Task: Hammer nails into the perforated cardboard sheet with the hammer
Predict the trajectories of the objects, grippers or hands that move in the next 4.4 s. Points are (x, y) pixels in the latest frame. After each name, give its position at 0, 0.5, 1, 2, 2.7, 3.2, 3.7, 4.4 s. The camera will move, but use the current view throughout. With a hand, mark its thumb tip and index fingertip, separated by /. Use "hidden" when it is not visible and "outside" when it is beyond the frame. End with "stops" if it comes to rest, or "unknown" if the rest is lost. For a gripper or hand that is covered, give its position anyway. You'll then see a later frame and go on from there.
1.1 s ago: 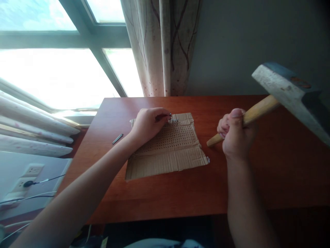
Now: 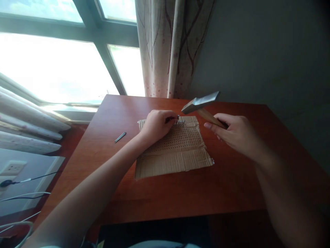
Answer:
wooden-handled hammer: (203, 111) (193, 110) (193, 110) (192, 109) (193, 109) (188, 113) (241, 88) (270, 108)
left hand: (174, 120)/(178, 121) (174, 120)/(178, 122) (175, 121)/(178, 122) (174, 136)/(177, 126) stops
right hand: (203, 125)/(217, 133) (198, 120)/(217, 128) (199, 120)/(217, 129) (198, 118)/(216, 126) (198, 121)/(213, 128) (196, 124)/(206, 131) (220, 104)/(226, 116) (235, 109)/(234, 127)

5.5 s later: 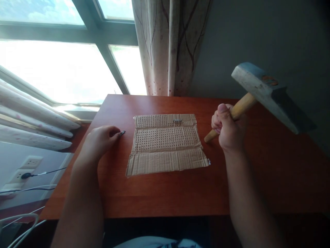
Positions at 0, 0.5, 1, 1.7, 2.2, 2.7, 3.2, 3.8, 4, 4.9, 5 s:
wooden-handled hammer: (251, 99) (265, 98) (267, 100) (270, 99) (269, 99) (274, 99) (273, 99) (274, 99) (274, 99) (265, 100) (253, 96)
steel nail: hidden (120, 134) (120, 133) (120, 131) (141, 116) (172, 115) stops
right hand: (221, 104)/(225, 123) (230, 102)/(230, 122) (231, 104)/(231, 124) (234, 104)/(234, 124) (234, 104)/(233, 124) (238, 103)/(235, 124) (234, 104)/(236, 124) (235, 104)/(235, 124) (238, 104)/(235, 123) (234, 103)/(230, 124) (224, 104)/(225, 124)

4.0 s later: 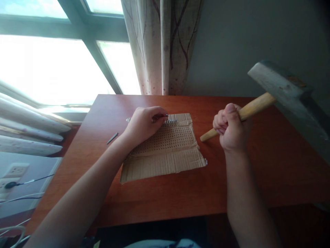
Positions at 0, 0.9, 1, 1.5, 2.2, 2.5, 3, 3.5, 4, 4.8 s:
wooden-handled hammer: (268, 99) (260, 100) (247, 96) (184, 106) (183, 103) (180, 111) (181, 110) (177, 112) (177, 113) (256, 101)
left hand: (166, 119)/(166, 119) (165, 121)/(166, 120) (165, 120)/(166, 120) (165, 120)/(168, 120) (165, 120)/(168, 121) (165, 121)/(167, 122) (163, 133)/(167, 129) stops
right hand: (233, 104)/(230, 123) (228, 103)/(225, 124) (219, 104)/(220, 124) (190, 117)/(208, 126) (188, 117)/(206, 126) (185, 121)/(198, 131) (187, 121)/(203, 129) (183, 122)/(198, 129) (182, 123)/(196, 130) (225, 102)/(226, 124)

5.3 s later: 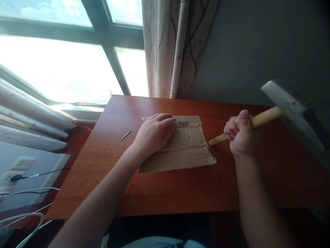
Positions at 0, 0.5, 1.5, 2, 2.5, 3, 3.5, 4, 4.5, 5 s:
wooden-handled hammer: (277, 112) (276, 114) (285, 118) (286, 119) (285, 120) (288, 121) (289, 121) (290, 121) (272, 115) (202, 113)
steel nail: (126, 135) (128, 129) (135, 116) (179, 117) stops
right hand: (243, 111)/(242, 131) (242, 112)/(241, 132) (245, 115)/(244, 135) (246, 115)/(244, 135) (246, 115)/(244, 136) (246, 116)/(245, 137) (246, 116)/(245, 137) (246, 116)/(246, 136) (237, 114)/(238, 133) (201, 123)/(215, 132)

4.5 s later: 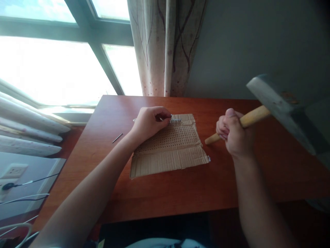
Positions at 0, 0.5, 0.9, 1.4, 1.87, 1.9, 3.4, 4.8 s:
wooden-handled hammer: (265, 111) (194, 111) (187, 106) (183, 107) (182, 110) stops
left hand: (169, 120)/(170, 119) (168, 121)/(170, 121) (168, 121)/(170, 121) (168, 121)/(169, 122) (167, 122)/(168, 122) (167, 122)/(168, 122) (167, 132)/(171, 129) (166, 132)/(171, 129)
right hand: (229, 111)/(231, 131) (193, 122)/(208, 131) (190, 118)/(210, 128) (186, 118)/(206, 127) (186, 120)/(202, 130) (186, 120)/(202, 130) (186, 120)/(201, 129) (186, 120)/(198, 128)

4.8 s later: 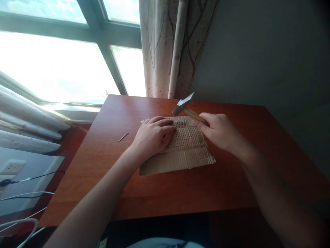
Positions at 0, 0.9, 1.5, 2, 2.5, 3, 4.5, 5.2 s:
wooden-handled hammer: (189, 111) (273, 117) (277, 117) (265, 118) (264, 121) (270, 125) (233, 120) (194, 106)
steel nail: (123, 137) (123, 137) (127, 135) (149, 108) (176, 119) stops
left hand: (174, 132)/(177, 130) (135, 115)/(135, 115) (124, 135)/(120, 137) (148, 114)/(148, 111) (175, 120)/(175, 119) stops
right hand: (194, 121)/(205, 130) (241, 113)/(238, 131) (242, 113)/(241, 133) (234, 115)/(234, 133) (233, 118)/(233, 136) (236, 119)/(235, 138) (215, 122)/(221, 136) (194, 117)/(213, 126)

